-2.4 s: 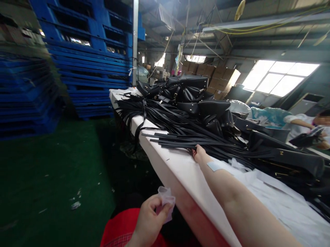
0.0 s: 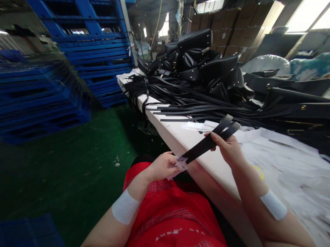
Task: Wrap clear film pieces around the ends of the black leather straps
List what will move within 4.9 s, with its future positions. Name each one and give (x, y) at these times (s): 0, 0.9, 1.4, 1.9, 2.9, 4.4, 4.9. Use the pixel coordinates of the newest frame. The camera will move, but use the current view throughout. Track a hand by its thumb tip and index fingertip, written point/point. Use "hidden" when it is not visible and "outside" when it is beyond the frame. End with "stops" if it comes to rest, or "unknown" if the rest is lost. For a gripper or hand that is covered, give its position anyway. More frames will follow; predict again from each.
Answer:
clear film sleeve: (178, 167) (175, 172) (181, 174) (186, 171) (195, 165) (189, 183) (206, 185)
pair of black leather straps: (210, 140) (205, 141) (198, 142) (218, 138) (215, 146) (231, 141) (215, 110)
left hand: (184, 170)/(182, 174) (182, 167)/(177, 172) (183, 161)/(185, 164) unknown
right hand: (212, 134)/(206, 136) (212, 136)/(204, 141) (194, 146)/(188, 144) (207, 133)/(201, 145) (230, 122)/(222, 134) (319, 49)/(307, 54) (272, 165)/(247, 150)

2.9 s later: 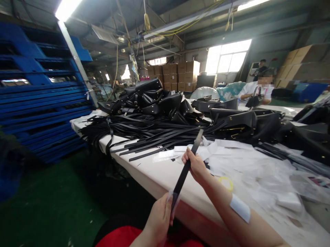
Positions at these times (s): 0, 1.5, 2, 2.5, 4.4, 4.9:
clear film sleeve: (173, 206) (161, 245) (164, 246) (273, 191) hidden hidden
pair of black leather straps: (184, 174) (183, 174) (154, 158) (244, 171) hidden hidden
left hand: (173, 194)/(175, 208) (171, 190)/(175, 207) (148, 189)/(162, 201) unknown
right hand: (187, 148)/(187, 160) (197, 108)/(198, 106) (206, 192)/(193, 180) unknown

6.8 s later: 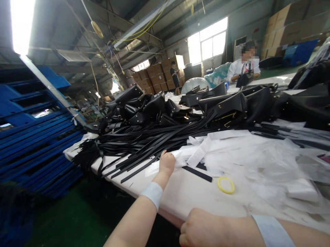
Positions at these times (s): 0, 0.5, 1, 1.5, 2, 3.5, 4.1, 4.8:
clear film sleeve: (174, 160) (176, 200) (168, 220) (146, 243) outside (177, 209) (194, 159) hidden
left hand: (173, 158)/(175, 161) (169, 204)/(174, 203) (164, 218)/(164, 211) outside outside (182, 174)/(182, 178) (194, 163)/(191, 164) (171, 174)/(171, 178)
right hand: outside (179, 214)/(172, 190) (174, 220)/outside outside/(170, 226) outside/(166, 234) unknown

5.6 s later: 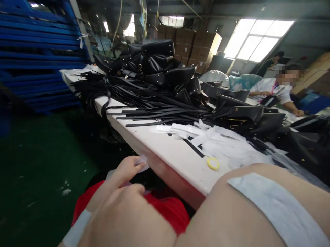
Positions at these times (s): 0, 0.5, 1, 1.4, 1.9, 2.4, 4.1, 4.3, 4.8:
clear film sleeve: (141, 164) (139, 168) (145, 170) (146, 173) (148, 170) (150, 169) (112, 161) (123, 172) (160, 181)
pair of black leather straps: hidden hidden hidden hidden hidden hidden (142, 127) (156, 132) (176, 139)
left hand: (147, 165)/(144, 168) (146, 164)/(143, 169) (144, 156)/(146, 157) (149, 161)/(154, 165) (151, 157)/(157, 157) (154, 170)/(157, 167) (115, 158)/(116, 164) (124, 162)/(123, 168) (162, 190)/(157, 190)

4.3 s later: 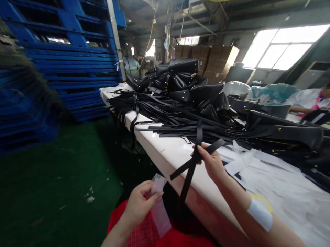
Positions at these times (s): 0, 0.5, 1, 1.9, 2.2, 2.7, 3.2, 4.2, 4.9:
clear film sleeve: (159, 204) (203, 225) (201, 228) (186, 215) (187, 218) (189, 227) (189, 227) (182, 224) (179, 221)
pair of black leather straps: (195, 159) (220, 171) (215, 172) (242, 172) (243, 174) (234, 180) (207, 176) (221, 174) (241, 176)
left hand: (160, 192)/(158, 197) (207, 241)/(201, 239) (209, 233)/(198, 239) (193, 214)/(188, 223) (194, 217)/(189, 226) (204, 226)/(199, 230) (190, 201)/(189, 200) (190, 199)/(181, 202) (188, 203)/(183, 204)
right hand: (197, 147)/(193, 149) (225, 157)/(218, 159) (207, 182)/(199, 179) (255, 159)/(245, 158) (257, 161)/(246, 160) (232, 176)/(221, 174) (200, 199)/(195, 200) (214, 177)/(209, 180) (285, 158)/(265, 164)

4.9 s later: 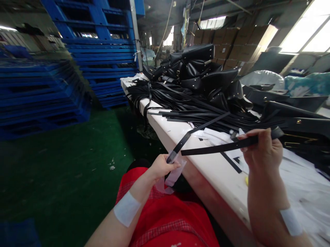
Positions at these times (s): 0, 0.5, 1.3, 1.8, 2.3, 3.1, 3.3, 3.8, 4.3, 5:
clear film sleeve: (173, 176) (172, 174) (171, 175) (169, 177) (167, 176) (176, 181) (182, 178) (188, 173) (189, 172) (194, 172)
pair of black leather straps: (227, 146) (226, 148) (222, 151) (201, 149) (190, 150) (200, 149) (204, 149) (206, 145) (208, 146) (208, 151)
left hand: (181, 166)/(178, 166) (179, 164)/(175, 166) (181, 168)/(177, 170) (183, 163)/(178, 169) (178, 159)/(175, 159) (191, 163)/(190, 172) (193, 162)/(191, 173) (199, 155)/(196, 165) (200, 157)/(199, 167) (205, 154)/(204, 164)
right hand: (265, 128)/(249, 136) (264, 128)/(249, 136) (249, 129)/(240, 136) (207, 139)/(198, 146) (178, 164)/(179, 166) unknown

